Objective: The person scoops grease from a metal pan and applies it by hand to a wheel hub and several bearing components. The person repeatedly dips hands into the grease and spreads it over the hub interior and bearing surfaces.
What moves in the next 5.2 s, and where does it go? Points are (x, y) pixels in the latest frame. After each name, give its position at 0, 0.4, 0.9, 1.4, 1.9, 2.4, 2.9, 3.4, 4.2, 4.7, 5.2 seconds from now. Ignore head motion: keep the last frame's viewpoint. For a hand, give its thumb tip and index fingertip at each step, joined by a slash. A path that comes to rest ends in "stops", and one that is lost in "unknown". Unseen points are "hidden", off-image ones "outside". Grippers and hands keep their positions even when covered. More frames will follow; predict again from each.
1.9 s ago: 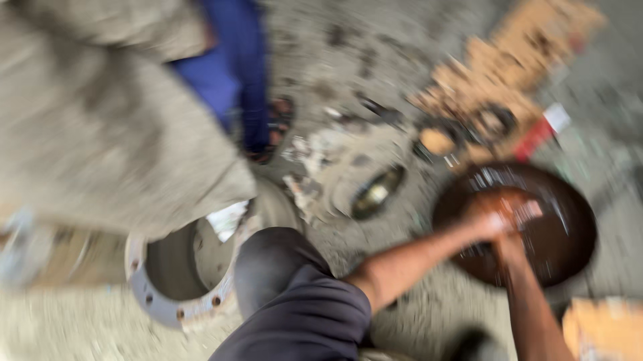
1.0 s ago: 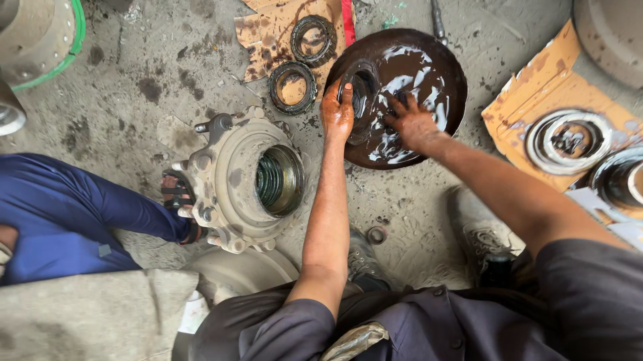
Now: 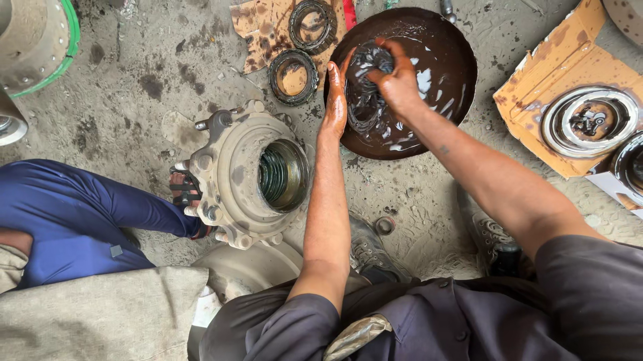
dark round metal hub cap: (364, 85) (365, 81) (367, 70) (360, 71) (353, 70) (358, 80) (361, 76) (366, 71) (375, 56) (384, 43) (386, 35)
black oily rag: (372, 64) (362, 125) (365, 78) (362, 97) (346, 87) (366, 82) (369, 75) (368, 91) (370, 109) (371, 118) (384, 125)
left hand: (328, 65)/(348, 52) (326, 64)/(350, 53) (343, 62)/(349, 62) (341, 71)/(346, 69) (341, 75)/(341, 69) (347, 73)/(344, 67) (354, 76)/(348, 68) (362, 81)/(356, 62) (364, 78)/(369, 48) (359, 69)/(374, 40) (360, 65)/(368, 37)
right hand: (369, 78)/(372, 48) (370, 133)/(360, 109) (365, 88)/(362, 71) (365, 108)/(368, 88) (357, 87)/(357, 67) (377, 84)/(380, 66) (376, 84)/(392, 61) (375, 98)/(375, 75) (353, 92)/(359, 81) (362, 125)/(366, 100) (384, 37)/(389, 30)

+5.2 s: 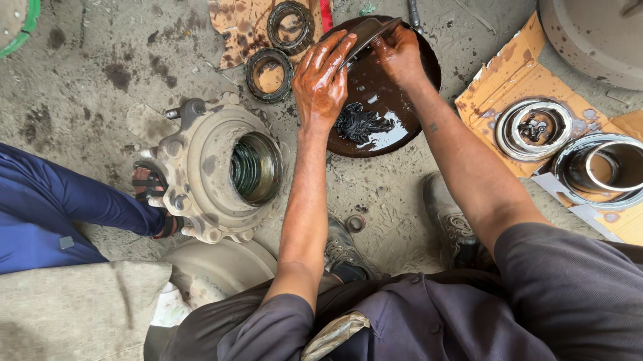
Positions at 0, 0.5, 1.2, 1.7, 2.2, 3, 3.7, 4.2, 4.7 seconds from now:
dark round metal hub cap: (368, 36) (375, 29) (360, 18) (337, 41) (536, 107) outside outside outside hidden
left hand: (342, 62)/(351, 33) (347, 53)/(350, 26) (327, 45)/(331, 18) (315, 30)/(299, 25) (471, 106)/(463, 77) (413, 96)/(415, 95) (406, 91)/(403, 89) (396, 105)/(400, 97) (379, 85)/(375, 65)
right hand: (366, 39)/(371, 34) (350, 53)/(346, 63) (335, 76)/(333, 77) (380, 84)/(390, 58) (591, 125)/(589, 129) outside (602, 222)/outside (613, 162)/outside (422, 142)/(420, 119)

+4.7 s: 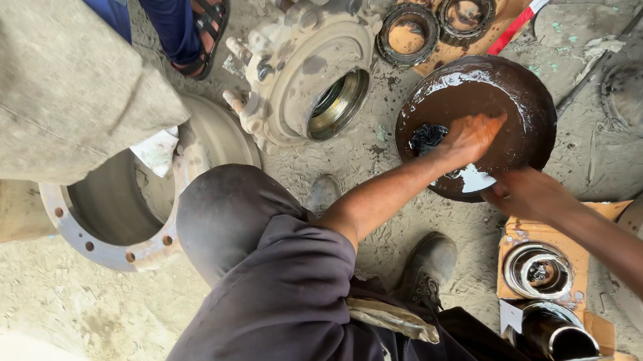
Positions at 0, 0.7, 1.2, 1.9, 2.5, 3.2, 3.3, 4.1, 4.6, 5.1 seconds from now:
black oily rag: (428, 139) (485, 137) (494, 132) (495, 130) (493, 136) (490, 136) (490, 136) (467, 125) (438, 104) (435, 103)
left hand: (488, 131)/(501, 115) (477, 110)/(477, 111) (487, 120)/(494, 113) (504, 124)/(491, 114) (504, 130)/(494, 126) (491, 132)/(488, 112) (489, 133)/(488, 114) (463, 101)/(460, 110) (422, 120)/(426, 118) (390, 91)/(403, 85)
right hand: (485, 198)/(494, 182) (495, 134)/(495, 120) (505, 119)/(498, 114) (505, 128)/(479, 118) (503, 130)/(479, 120) (499, 122)/(480, 117) (498, 122)/(482, 117) (474, 103)/(467, 110) (427, 80)/(445, 88) (428, 72)/(422, 88)

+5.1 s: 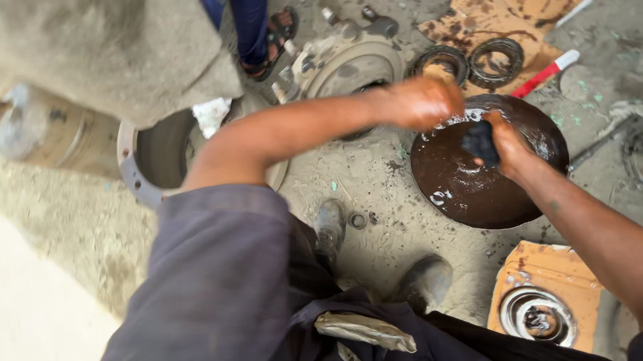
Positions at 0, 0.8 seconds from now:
black oily rag: (480, 142) (442, 107)
grey studded wheel hub: (347, 78) (397, 97)
left hand: (441, 118)/(455, 116) (437, 46)/(433, 44)
right hand: (483, 114)/(473, 128) (432, 113)/(446, 103)

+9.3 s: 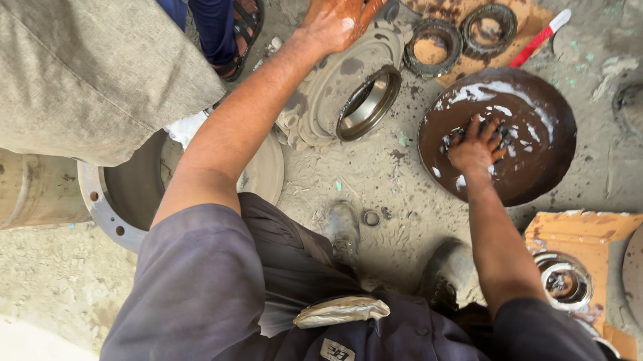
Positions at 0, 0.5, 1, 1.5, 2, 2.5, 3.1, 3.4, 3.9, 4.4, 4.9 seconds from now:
grey studded wheel hub: (342, 85) (336, 89) (322, 96) (328, 85) (326, 78) (313, 82) (330, 82) (326, 78) (340, 101) (346, 98) (365, 101)
left hand: (375, 5)/(371, 3) outside (351, 10)/(327, 26) (362, 16)/(345, 16) (375, 34)/(346, 36) (362, 55)/(338, 52) outside (297, 21)/(284, 26) (336, 34)/(321, 32) (365, 25)/(348, 17) (391, 53)/(385, 36)
right hand: (461, 132)/(484, 115) (495, 122)/(504, 123) outside (374, 7)/outside (388, 25)/(385, 17) (384, 45)/(389, 42) (386, 40)/(384, 38) (382, 37)/(377, 36) (410, 89)/(404, 91) (418, 98)/(411, 102) (366, 146)/(362, 158)

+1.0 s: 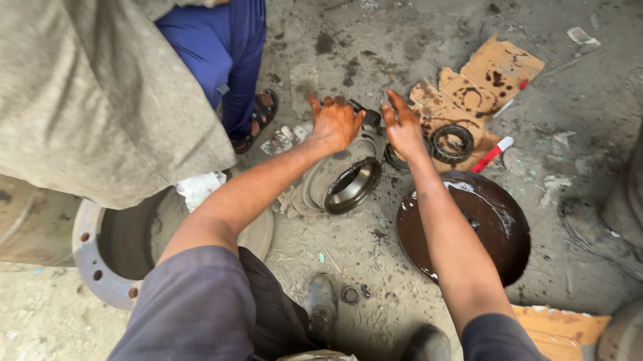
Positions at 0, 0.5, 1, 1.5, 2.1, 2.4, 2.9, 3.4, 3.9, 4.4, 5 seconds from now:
grey studded wheel hub: (332, 170) (338, 163) (338, 158) (326, 159) (339, 161) (337, 158) (345, 178) (351, 176) (366, 181) (368, 194) (368, 199)
left hand: (366, 114)/(345, 121) (373, 120)/(360, 117) (381, 134)/(359, 131) (369, 146)/(350, 141) (328, 100)/(312, 93) (323, 113)/(312, 115) (351, 128)/(340, 124) (374, 126)/(362, 119) (391, 149)/(388, 137) (395, 166)/(392, 152) (413, 160)/(424, 127)
right hand: (387, 109)/(392, 94) (382, 115)/(381, 104) (392, 129)/(390, 124) (387, 143)/(391, 141) (389, 139)/(388, 138) (386, 137)/(383, 135) (404, 180)/(399, 180) (410, 188)/(404, 190) (361, 218)/(356, 228) (339, 221)/(345, 229) (353, 203)/(355, 214)

